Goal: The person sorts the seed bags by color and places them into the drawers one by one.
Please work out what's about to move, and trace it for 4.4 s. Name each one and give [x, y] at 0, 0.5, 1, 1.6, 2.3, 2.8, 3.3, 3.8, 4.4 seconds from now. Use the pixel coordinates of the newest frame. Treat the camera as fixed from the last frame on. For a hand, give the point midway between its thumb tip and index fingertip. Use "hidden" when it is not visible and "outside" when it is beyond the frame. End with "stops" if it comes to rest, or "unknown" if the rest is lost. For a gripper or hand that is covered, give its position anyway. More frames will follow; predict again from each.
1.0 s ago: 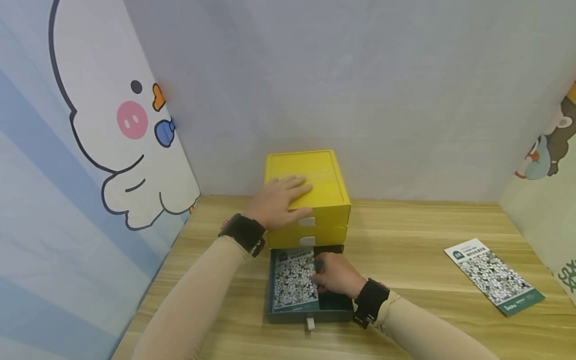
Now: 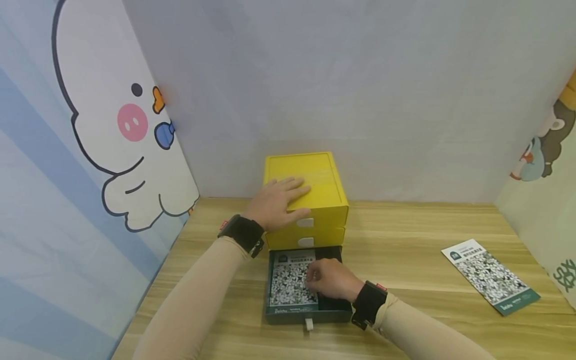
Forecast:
green seed bag with white flowers: [489, 276] [489, 276] [489, 276] [489, 276] [489, 276] [486, 275] [486, 274] [482, 275] [466, 275]
right hand: [302, 278] [299, 285] [299, 286] [322, 267] [440, 243] [466, 260] [465, 268] [461, 272] [447, 272]

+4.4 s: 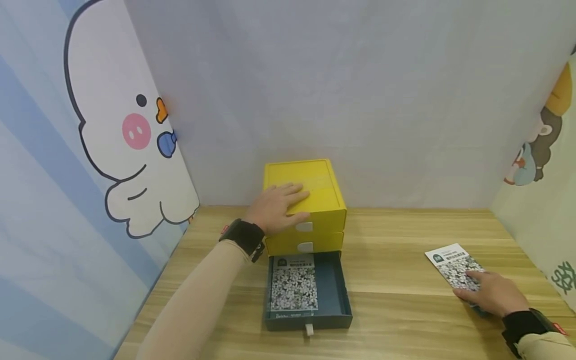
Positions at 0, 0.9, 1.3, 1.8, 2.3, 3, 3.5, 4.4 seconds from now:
green seed bag with white flowers: [464, 276] [423, 270] [408, 269] [392, 267] [380, 266] [381, 268] [380, 269] [388, 266]
right hand: [446, 276] [409, 272] [397, 272] [382, 271] [371, 270] [389, 273] [386, 273] [396, 260]

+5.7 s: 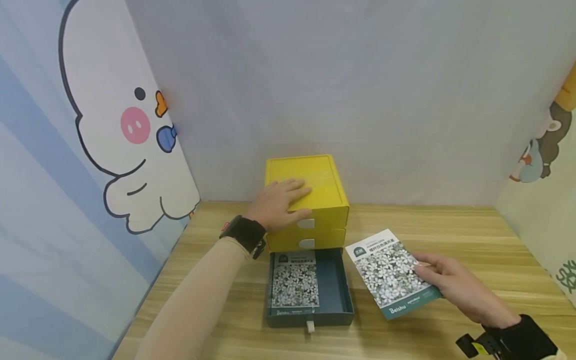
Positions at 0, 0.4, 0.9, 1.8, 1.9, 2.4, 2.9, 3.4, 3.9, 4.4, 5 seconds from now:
green seed bag with white flowers: [392, 273] [378, 285] [355, 298] [327, 286] [327, 285] [325, 281] [322, 279] [319, 280] [316, 284] [314, 280] [314, 280]
right hand: [402, 254] [388, 261] [365, 270] [343, 266] [342, 266] [341, 263] [336, 260] [334, 266] [326, 268] [317, 298] [331, 306]

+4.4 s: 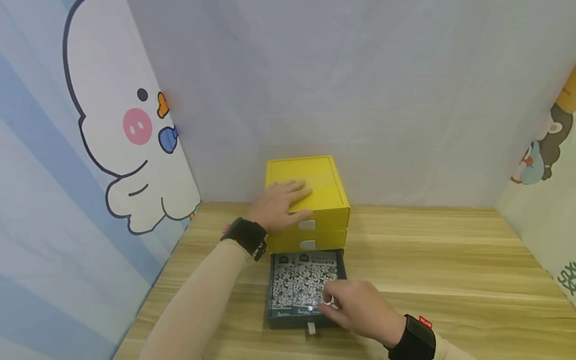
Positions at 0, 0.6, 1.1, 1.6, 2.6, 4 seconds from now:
dark green drawer: [311, 293] [310, 293] [311, 292] [311, 285] [309, 273] [309, 272]
right hand: [318, 299] [332, 308] [333, 306] [333, 293] [328, 270] [307, 285]

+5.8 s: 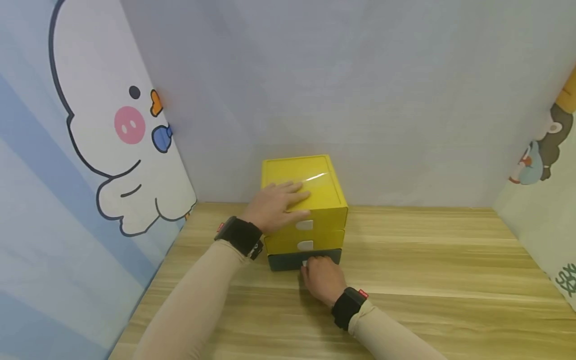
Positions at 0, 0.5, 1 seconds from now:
right hand: [303, 265] [304, 266] [315, 272]

